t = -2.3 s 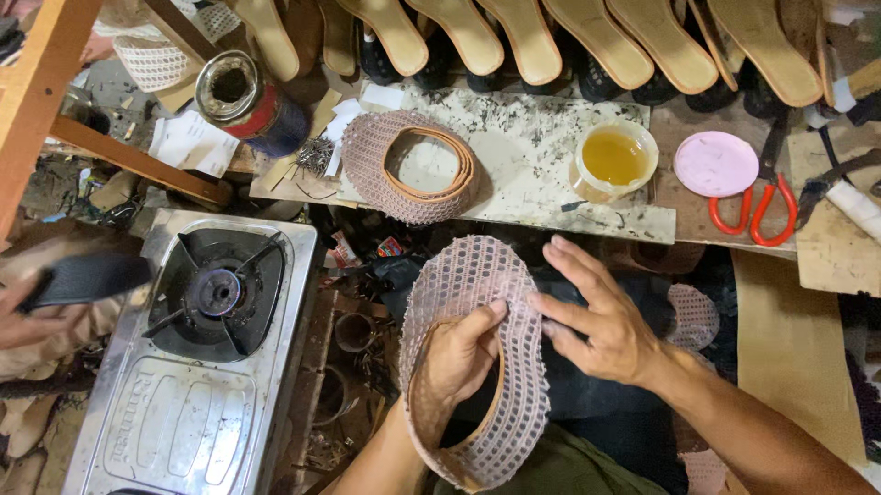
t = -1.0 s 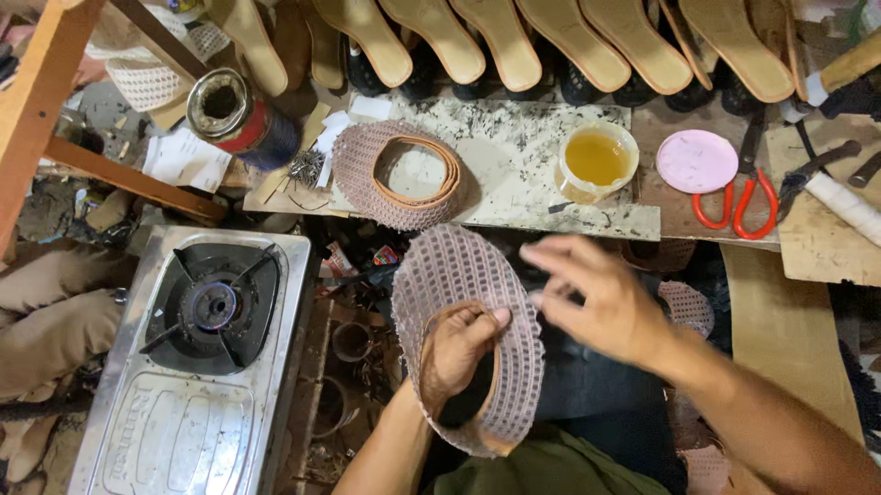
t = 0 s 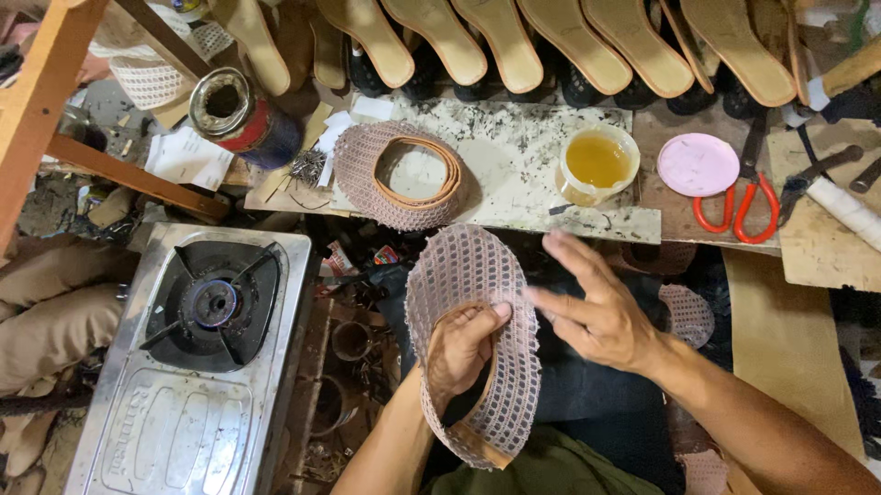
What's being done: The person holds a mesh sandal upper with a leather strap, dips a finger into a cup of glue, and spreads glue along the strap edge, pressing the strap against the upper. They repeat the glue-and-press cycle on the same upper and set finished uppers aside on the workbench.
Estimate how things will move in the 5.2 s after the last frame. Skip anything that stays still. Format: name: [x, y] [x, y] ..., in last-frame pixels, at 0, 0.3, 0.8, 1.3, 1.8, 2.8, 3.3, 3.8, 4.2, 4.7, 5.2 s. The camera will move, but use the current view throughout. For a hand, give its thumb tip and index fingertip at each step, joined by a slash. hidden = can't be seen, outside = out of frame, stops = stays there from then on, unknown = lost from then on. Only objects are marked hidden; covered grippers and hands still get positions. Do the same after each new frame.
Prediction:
pink mesh sandal upper with tan trim: [493, 337] [490, 332] [473, 307] [461, 306] [476, 305] [452, 307] [462, 309] [477, 309] [483, 308] [522, 336] [490, 328]
left hand: [501, 307]/[515, 304] [491, 298]/[506, 296] [492, 300]/[498, 306] [476, 298]/[490, 304] [502, 299]/[518, 294] [491, 296]/[484, 313] [472, 298]/[479, 283] [501, 303]/[516, 289] [488, 296]/[493, 263] [488, 290]/[506, 278] [502, 300]/[510, 267]
right hand: [553, 313]/[529, 296] [555, 316]/[527, 303] [544, 284]/[541, 246] [592, 199]/[609, 202] [546, 310]/[525, 287] [560, 255]/[562, 220] [588, 208]/[604, 191] [548, 309]/[525, 283] [558, 330]/[532, 321] [552, 363]/[540, 359] [550, 343]/[534, 349]

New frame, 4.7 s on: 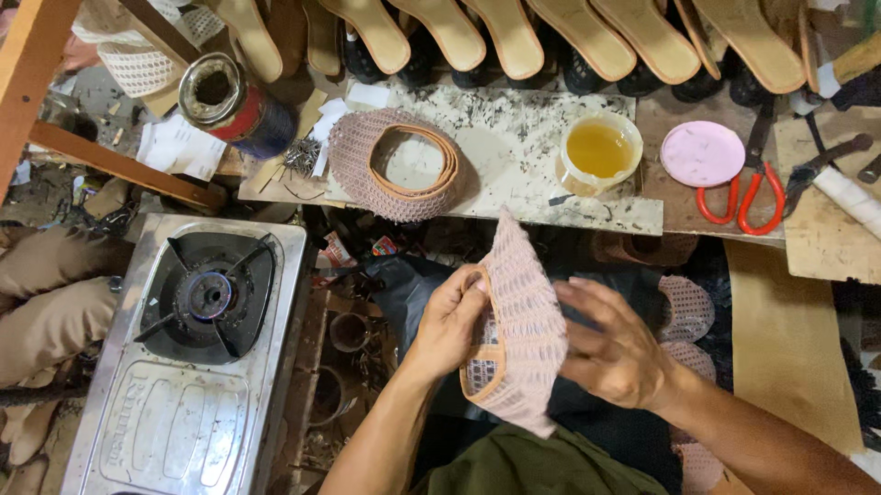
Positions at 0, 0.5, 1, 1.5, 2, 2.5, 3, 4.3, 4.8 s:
pink mesh sandal upper with tan trim: [520, 330] [483, 314] [388, 276] [509, 308] outside [827, 335] [740, 258] [673, 247] [673, 247]
pink mesh sandal upper with tan trim: [391, 164] [391, 164] [391, 164] [391, 164] [391, 164] [391, 164] [391, 164] [391, 164] [486, 283]
left hand: [487, 282]/[505, 270] [501, 294]/[509, 259] [454, 272]/[468, 267] [485, 303]/[492, 314] [402, 326]/[411, 315] [352, 323]/[358, 322] [364, 318]/[365, 325] [435, 236]/[420, 209] [501, 339]/[491, 342]
right hand: [550, 357]/[539, 353] [549, 337]/[532, 343] [549, 365]/[548, 322] [545, 383]/[586, 314] [832, 463]/outside [792, 387]/[837, 374] [711, 246]/[696, 249] [654, 339]/[658, 321] [580, 324]/[595, 272]

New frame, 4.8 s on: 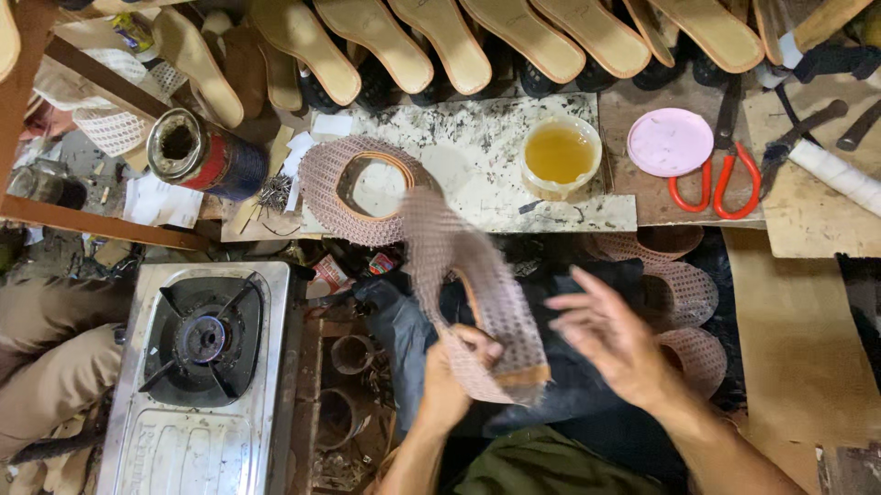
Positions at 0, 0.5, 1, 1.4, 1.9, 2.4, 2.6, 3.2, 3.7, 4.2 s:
pink mesh sandal upper with tan trim: [471, 296] [436, 358] [442, 372] [457, 366] [461, 372] [448, 348] [444, 348] [469, 351] [468, 347] [459, 326]
left hand: [495, 349]/[486, 352] [434, 294]/[440, 286] [454, 326]/[464, 317] [469, 316]/[478, 297] [482, 328]/[493, 307] [458, 305]/[468, 301] [454, 307]/[474, 323] [485, 329]/[492, 338] [489, 319]/[492, 332] [480, 306]/[480, 330]
right hand: [568, 327]/[579, 272] [521, 342]/[511, 284] [553, 195]/[566, 161] [531, 338]/[515, 298] [540, 338]/[512, 327] [558, 270]/[543, 246] [563, 212]/[567, 173] [527, 323]/[501, 294] [532, 313]/[504, 307] [512, 341]/[498, 295]

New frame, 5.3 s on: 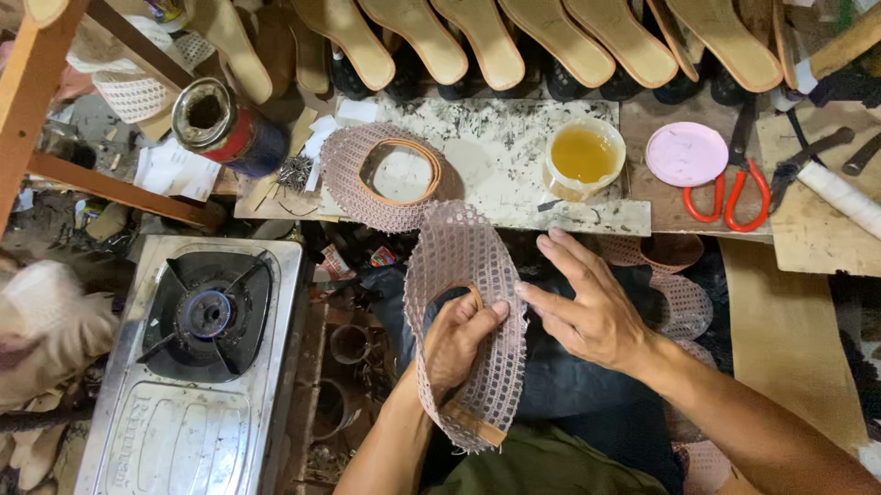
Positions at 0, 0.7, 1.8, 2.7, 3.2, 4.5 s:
pink mesh sandal upper with tan trim: [479, 319] [477, 312] [462, 307] [478, 330] [504, 349] [486, 332]
left hand: [502, 305]/[501, 318] [487, 291]/[493, 293] [483, 302]/[497, 300] [479, 302]/[481, 302] [453, 310]/[462, 302] [472, 292]/[485, 295]
right hand: [542, 310]/[522, 287] [522, 337]/[516, 277] [529, 346]/[505, 318] [515, 343]/[513, 274] [560, 206]/[575, 167] [547, 335]/[514, 331]

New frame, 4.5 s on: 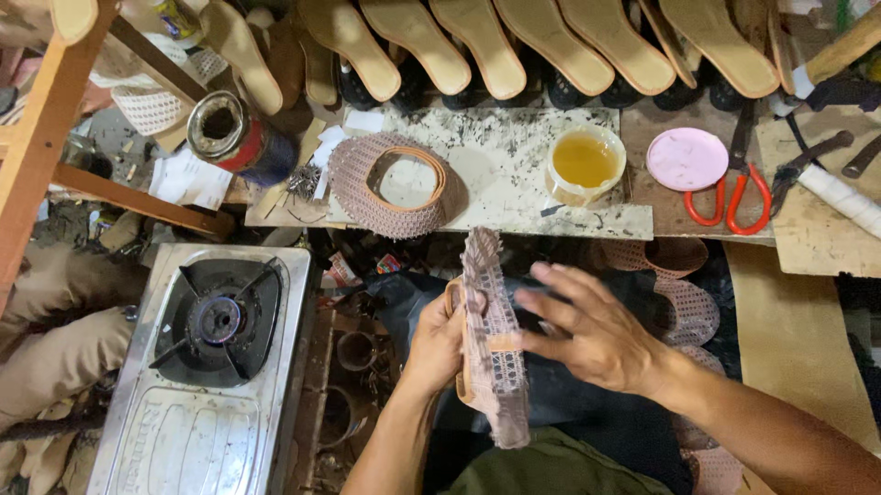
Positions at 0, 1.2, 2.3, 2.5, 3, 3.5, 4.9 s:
pink mesh sandal upper with tan trim: [491, 337] [459, 364] [421, 364] [439, 358] [466, 355] [455, 366] [461, 361]
left hand: [477, 297]/[490, 301] [476, 290]/[505, 295] [413, 284]/[421, 271] [434, 283]/[442, 268] [468, 285]/[466, 268] [401, 266]/[435, 263] [451, 269]/[467, 268]
right hand: [551, 339]/[519, 334] [534, 320]/[503, 305] [574, 197]/[590, 180] [564, 238]/[569, 231] [527, 316]/[497, 304] [551, 266]/[533, 249] [531, 298]/[498, 284]

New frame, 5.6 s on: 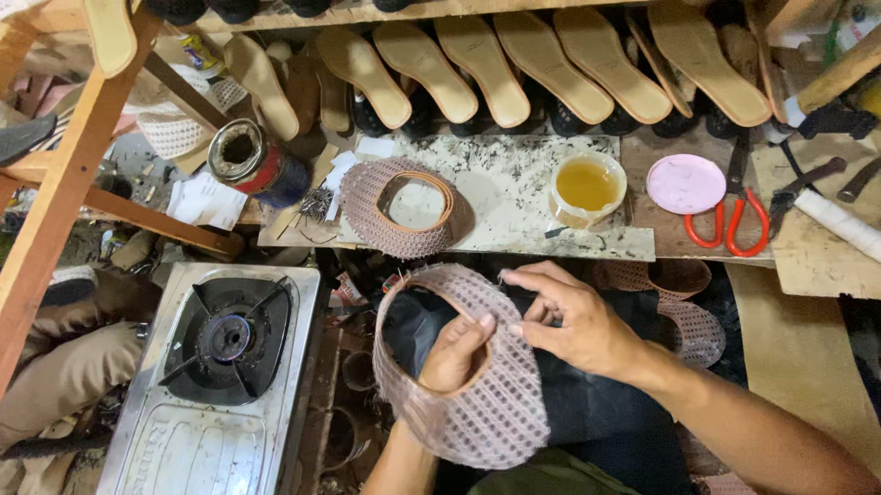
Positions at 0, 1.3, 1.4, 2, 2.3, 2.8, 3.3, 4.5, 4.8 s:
pink mesh sandal upper with tan trim: [471, 374] [481, 378] [480, 380] [473, 380] [460, 379] [462, 367] [468, 378] [483, 392] [484, 393]
left hand: [485, 322]/[504, 315] [500, 328]/[518, 323] [502, 329]/[516, 323] [496, 322]/[504, 328] [480, 320]/[495, 312] [473, 312]/[487, 308] [478, 331]/[497, 339] [504, 350]/[524, 348] [510, 360]/[530, 350]
right hand: [523, 332]/[509, 281] [549, 309]/[514, 290] [549, 309]/[513, 290] [556, 325]/[528, 315] [543, 332]/[519, 321] [524, 353]/[512, 304] [569, 224]/[583, 179] [560, 346]/[524, 333] [553, 332]/[516, 315]

